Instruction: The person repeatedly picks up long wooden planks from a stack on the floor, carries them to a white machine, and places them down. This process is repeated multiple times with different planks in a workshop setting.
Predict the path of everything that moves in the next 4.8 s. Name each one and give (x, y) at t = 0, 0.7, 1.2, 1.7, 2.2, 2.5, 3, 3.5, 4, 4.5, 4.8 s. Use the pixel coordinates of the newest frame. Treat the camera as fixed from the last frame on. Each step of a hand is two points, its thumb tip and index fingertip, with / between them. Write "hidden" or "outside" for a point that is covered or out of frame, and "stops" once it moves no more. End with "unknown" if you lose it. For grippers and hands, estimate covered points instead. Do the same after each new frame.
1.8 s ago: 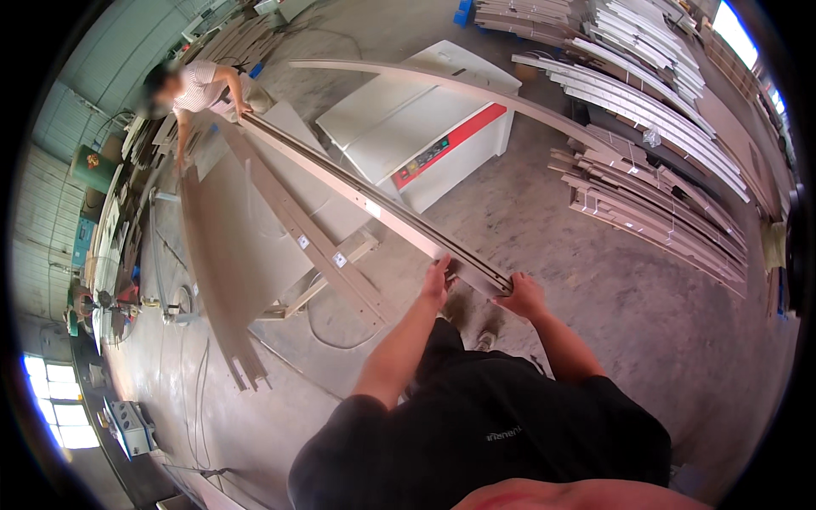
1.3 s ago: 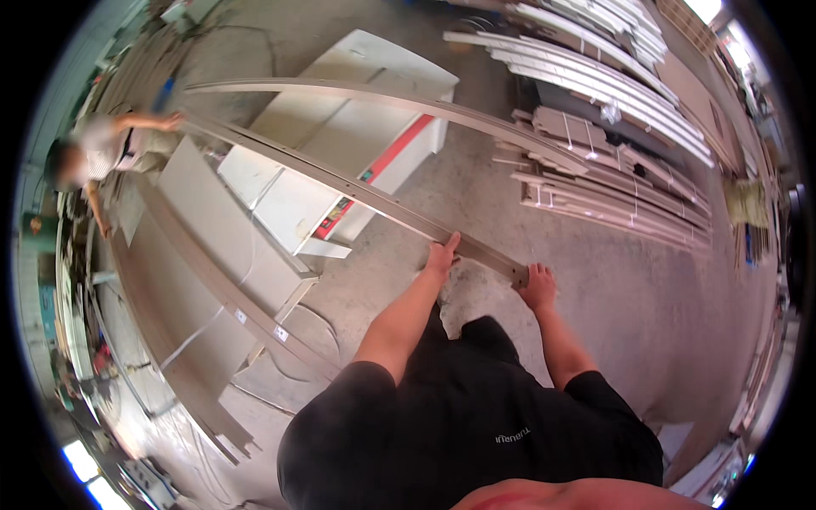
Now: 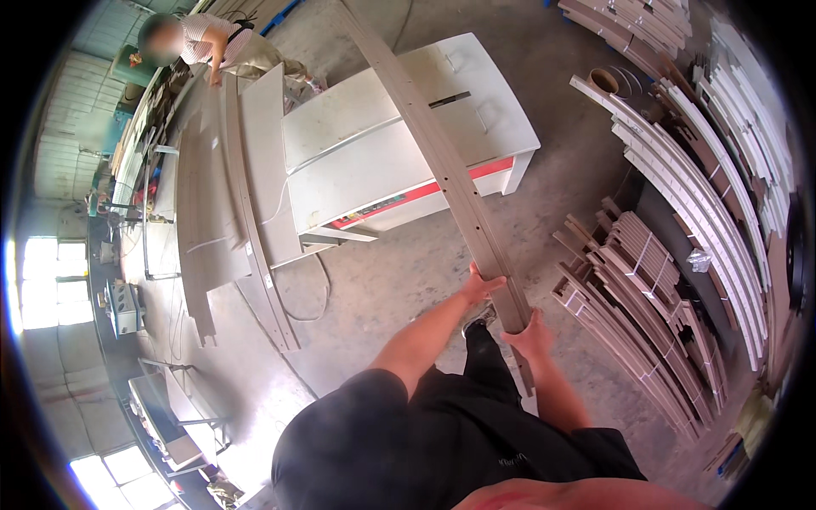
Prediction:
bundle of long brown wooden planks: (440, 159) (436, 187) (438, 224) stops
long brown wooden plank with label: (245, 229) (245, 229) (248, 237) (252, 235) (250, 246) (259, 275) (313, 326) (349, 380) (477, 347) (487, 298) (462, 243)
left hand: (504, 278)/(485, 263) (356, 354)/(355, 343) (292, 332)/(281, 333) (299, 325)/(292, 324) (294, 341)/(298, 341) (330, 390)/(340, 386) (296, 301)/(318, 296) (376, 379)/(395, 380) (494, 361)/(501, 360) (491, 320)/(488, 314) (451, 320)/(434, 301)
right hand: (505, 336)/(533, 310) (471, 368)/(513, 349) (413, 399)/(419, 385) (402, 430)/(411, 418) (325, 404)/(332, 389) (305, 378)/(330, 356) (404, 499)/(425, 482) outside outside (501, 482)/(517, 481) (500, 416)/(514, 412)

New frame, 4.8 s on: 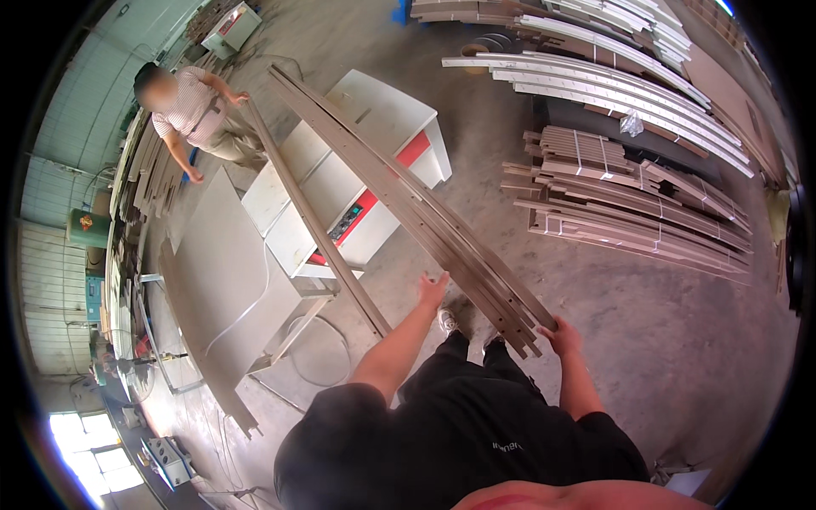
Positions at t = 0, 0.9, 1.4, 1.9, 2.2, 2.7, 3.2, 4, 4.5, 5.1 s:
bundle of long brown wooden planks: (408, 214) (470, 210) (471, 199) (425, 181) (413, 184) (428, 179) (431, 177) (421, 173) (425, 175) (432, 176)
left hand: (449, 273)/(428, 270) (509, 249)/(475, 247) (517, 248)/(485, 246) (450, 315)/(452, 305) (283, 395)/(288, 386) (388, 338)/(394, 336) (457, 249)/(449, 250) (439, 403)/(439, 405) (416, 377)/(414, 376) (426, 384)/(427, 382)
right hand: (543, 331)/(554, 323) (581, 304)/(586, 299) (561, 317)/(585, 275) (560, 308)/(579, 268) (558, 308)/(574, 267) (559, 309)/(579, 266) stops

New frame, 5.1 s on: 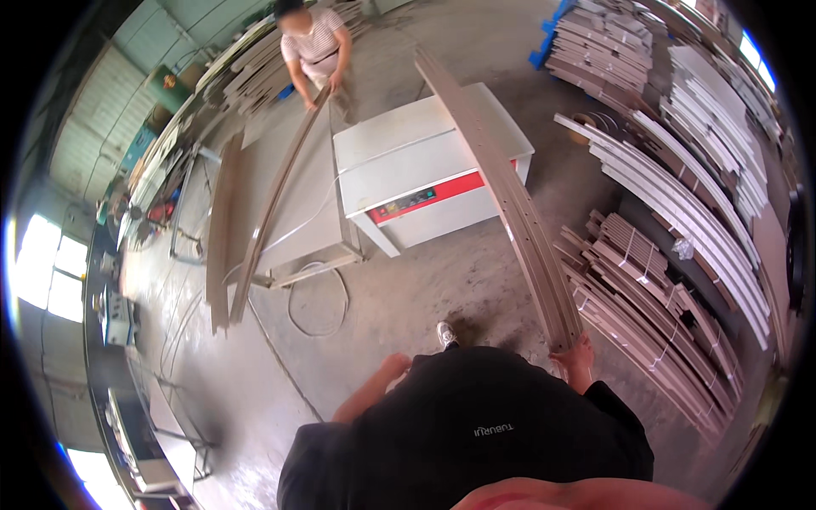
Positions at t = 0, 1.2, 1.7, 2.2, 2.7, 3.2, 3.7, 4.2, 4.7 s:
bundle of long brown wooden planks: (507, 191) (516, 208) (518, 214) (512, 208) (511, 200) (513, 201) (507, 198) (511, 205) (514, 206)
left hand: (405, 368)/(407, 367) (410, 362)/(412, 355) (414, 370)/(413, 370) (409, 353)/(411, 347) (406, 359)/(405, 359) (399, 352)/(398, 353) (386, 337)/(387, 335) (421, 332)/(419, 332) (425, 320)/(426, 321)
right hand: (553, 356)/(588, 328) (547, 336)/(569, 314) (551, 350)/(573, 329) (548, 349)/(572, 326) (551, 350)/(574, 327) (552, 352)/(577, 328) (550, 353)/(577, 330) stops

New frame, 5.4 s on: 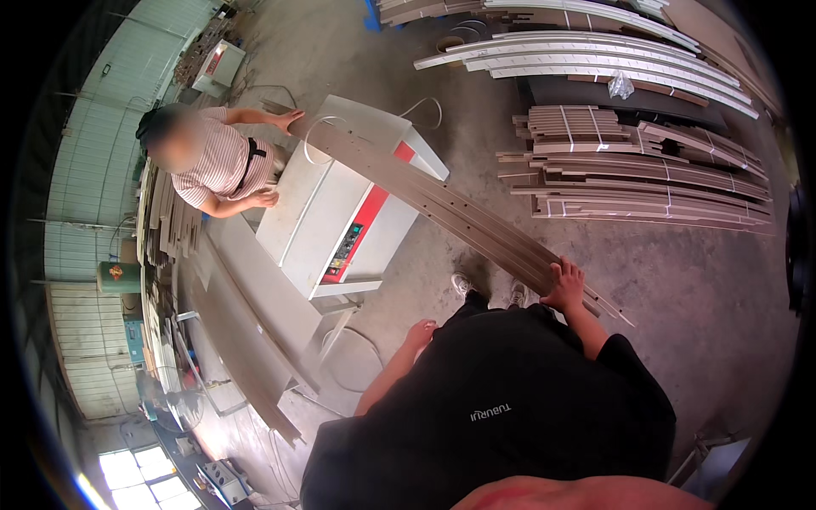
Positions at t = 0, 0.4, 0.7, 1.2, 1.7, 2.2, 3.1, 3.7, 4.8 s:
bundle of long brown wooden planks: (427, 195) (424, 194) (447, 209) (459, 211) (435, 199) (412, 191) (328, 141) (323, 139) (321, 133)
left hand: (437, 327)/(437, 323) (435, 323)/(436, 320) (433, 326)/(430, 325) (439, 307)/(436, 307) (436, 308)/(434, 308) (421, 308)/(420, 305) (350, 303)/(353, 305) (366, 310)/(367, 309) (371, 310)/(373, 309)
right hand: (546, 299)/(554, 268) (546, 299)/(555, 265) (559, 313)/(573, 275) (561, 315)/(572, 278) (568, 307)/(573, 281) (564, 311)/(570, 286) (402, 193)/(405, 167) (397, 189)/(399, 163) (395, 190)/(400, 164)

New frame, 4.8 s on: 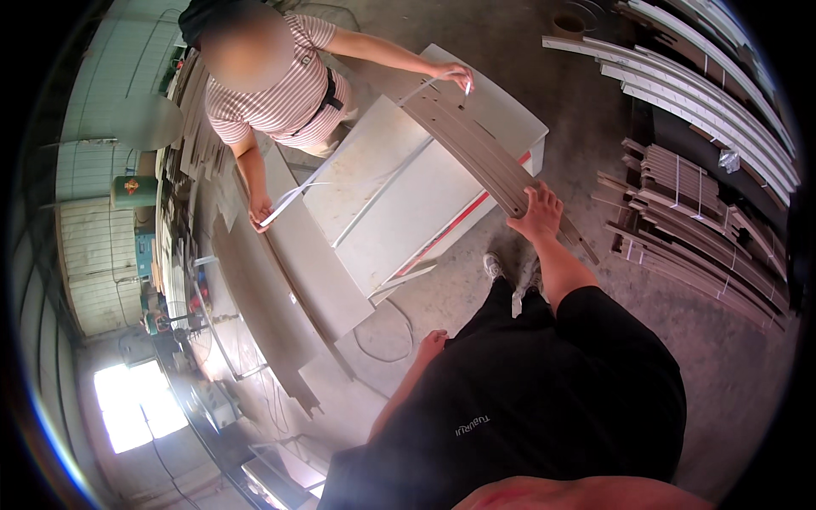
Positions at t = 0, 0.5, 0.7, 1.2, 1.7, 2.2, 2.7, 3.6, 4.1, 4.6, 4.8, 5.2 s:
bundle of long brown wooden planks: (431, 108) (428, 109) (428, 109) (428, 110) (429, 110) (429, 109) (430, 109) (432, 106) (428, 108) (414, 106) stops
left hand: (445, 336)/(445, 332) (442, 335)/(444, 332) (443, 335)/(445, 332) (446, 336)/(446, 332) (446, 336)/(446, 333) (447, 336)/(446, 332) (445, 335)/(446, 331) (445, 334)/(446, 330) (449, 321)/(450, 315) (439, 314)/(439, 320) (435, 311)/(435, 316) (420, 312)/(423, 312)

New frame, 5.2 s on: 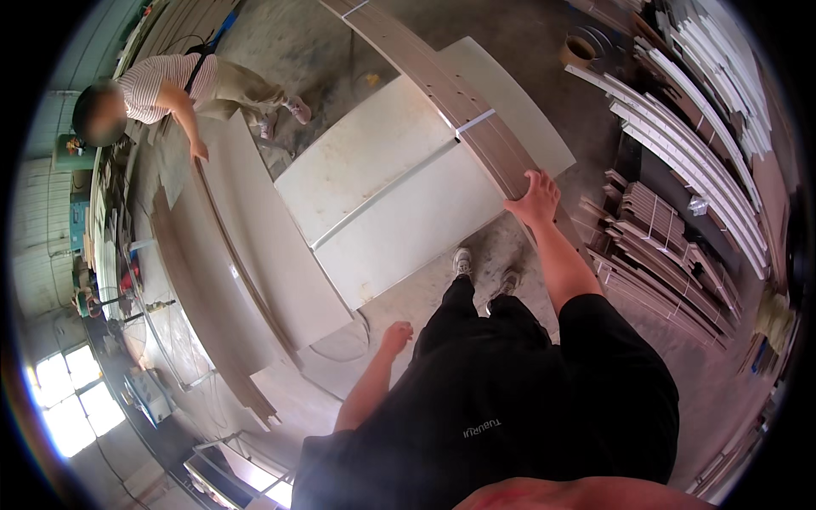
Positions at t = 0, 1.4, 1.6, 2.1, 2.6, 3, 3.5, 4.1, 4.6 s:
bundle of long brown wooden planks: (453, 99) (555, 324) (593, 337) (658, 351) (703, 346) (709, 325) (707, 298) (699, 295) (699, 295)
left hand: (410, 327)/(412, 325) (496, 256)/(509, 252) (552, 284)/(560, 279) (631, 315)/(633, 306) (679, 333)/(682, 327) (685, 320)/(686, 315) (692, 299)/(688, 298) (682, 364)/(678, 368) (641, 382)/(639, 381)
right hand: (513, 202)/(531, 173) (593, 427)/(609, 412) (620, 413)/(637, 399) (674, 396)/(685, 382) (708, 388)/(714, 374) (719, 356)/(723, 343) (712, 318)/(716, 306) (696, 365)/(690, 363) (685, 351)/(680, 349)

